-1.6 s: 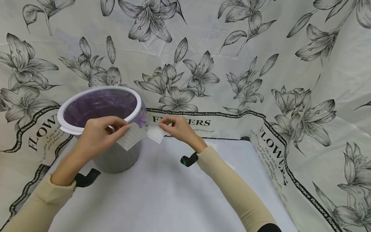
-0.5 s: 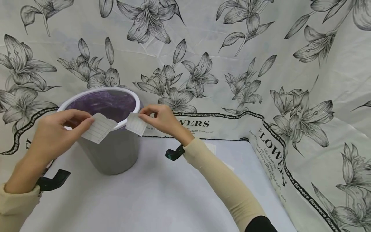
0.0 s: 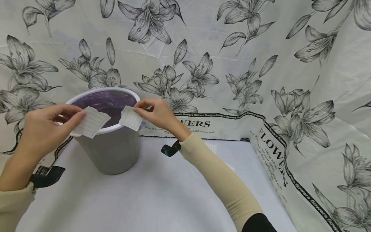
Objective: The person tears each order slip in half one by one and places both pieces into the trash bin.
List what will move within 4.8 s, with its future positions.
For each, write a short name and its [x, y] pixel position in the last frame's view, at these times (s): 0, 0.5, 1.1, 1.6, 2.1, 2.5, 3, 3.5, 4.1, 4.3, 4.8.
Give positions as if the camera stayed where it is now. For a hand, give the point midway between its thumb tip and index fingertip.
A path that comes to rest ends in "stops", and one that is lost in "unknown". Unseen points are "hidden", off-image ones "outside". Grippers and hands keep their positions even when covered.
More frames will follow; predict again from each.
larger torn half of white slip: [92, 122] [91, 116] [87, 111] [86, 109] [87, 108] [90, 106] [98, 114] hidden hidden hidden hidden
smaller torn half of white slip: [131, 118] [126, 110] [119, 107] [123, 107] hidden hidden hidden hidden hidden hidden hidden
left hand: [90, 115] [90, 109] [87, 103] [85, 101] [86, 99] [90, 97] [101, 105] [125, 107] [163, 119] [173, 126] [182, 142]
right hand: [141, 110] [136, 103] [129, 99] [130, 100] [131, 100] [135, 101] [144, 104] [160, 109] [189, 128] [197, 133] [218, 147]

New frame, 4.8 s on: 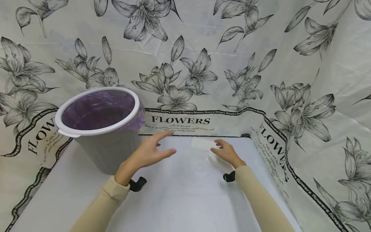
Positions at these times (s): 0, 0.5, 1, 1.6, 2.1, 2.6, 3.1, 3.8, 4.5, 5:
white lined order slip: [218, 160] [218, 160] [218, 160] [221, 159] [222, 161] [212, 163] [200, 167] [191, 169] [188, 171] [182, 174]
left hand: [181, 141] [187, 151] [197, 156] [200, 161] [200, 162] [196, 163] [189, 159] [189, 161] [187, 165] [181, 166]
right hand: [218, 144] [229, 153] [234, 160] [233, 163] [232, 162] [223, 162] [205, 163] [198, 164] [195, 165] [189, 166]

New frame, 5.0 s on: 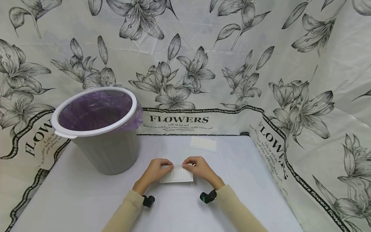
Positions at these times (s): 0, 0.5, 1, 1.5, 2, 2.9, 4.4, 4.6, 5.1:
white lined order slip: [177, 174] [173, 175] [169, 177] [168, 180] [167, 181] [167, 181] [177, 176] stops
left hand: [179, 166] [176, 166] [174, 169] [174, 169] [173, 170] [168, 171] [160, 169] [159, 169] [157, 167]
right hand: [188, 165] [183, 166] [179, 168] [176, 171] [176, 172] [181, 171] [188, 168] stops

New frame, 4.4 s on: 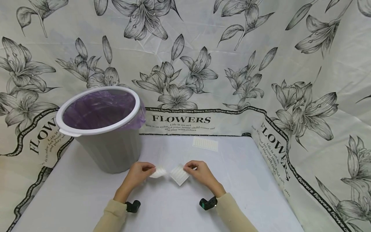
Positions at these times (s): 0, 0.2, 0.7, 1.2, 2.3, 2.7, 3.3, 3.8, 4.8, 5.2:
white lined order slip: [179, 175] [180, 175] [180, 174] [180, 174] [179, 174] [177, 171] [175, 167] [171, 162] [163, 157] [158, 155]
torn half of white lined slip: [158, 173] [156, 177] [155, 175] [155, 174] [154, 174] [151, 172] [147, 167] [140, 163] [131, 157] [128, 154]
left hand: [162, 169] [161, 168] [159, 167] [159, 166] [158, 166] [156, 164] [150, 159] [144, 155] [132, 151] [130, 148]
right hand: [190, 168] [190, 168] [190, 167] [191, 167] [189, 167] [187, 165] [186, 160] [182, 155] [174, 149] [169, 147]

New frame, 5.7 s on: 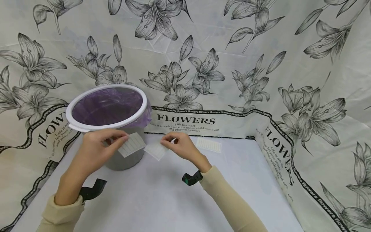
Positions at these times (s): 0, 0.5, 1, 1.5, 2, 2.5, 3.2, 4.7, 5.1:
white lined order slip: [156, 150] [153, 137] [146, 126] [138, 113] [135, 101] [132, 99] [127, 105] hidden hidden
torn half of white lined slip: [131, 144] [120, 137] [113, 129] [109, 123] [102, 108] [99, 105] [100, 103] [102, 99] hidden
left hand: [133, 138] [123, 132] [115, 127] [112, 120] [104, 105] [100, 100] [103, 95] [104, 92] [111, 97]
right hand: [168, 142] [163, 132] [155, 120] [146, 107] [143, 94] [141, 90] [135, 97] [142, 99] [159, 99]

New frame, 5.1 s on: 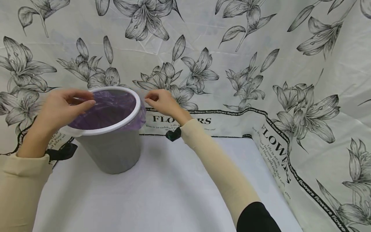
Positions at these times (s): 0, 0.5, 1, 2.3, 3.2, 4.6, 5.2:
white lined order slip: [204, 145] [204, 145] [204, 145] [204, 145] [200, 142] [187, 152] [180, 166]
left hand: [102, 100] [138, 111] [167, 131] [176, 157] [177, 163] stops
right hand: [152, 101] [183, 117] [204, 137] [217, 141] [218, 146] [201, 151] [191, 159]

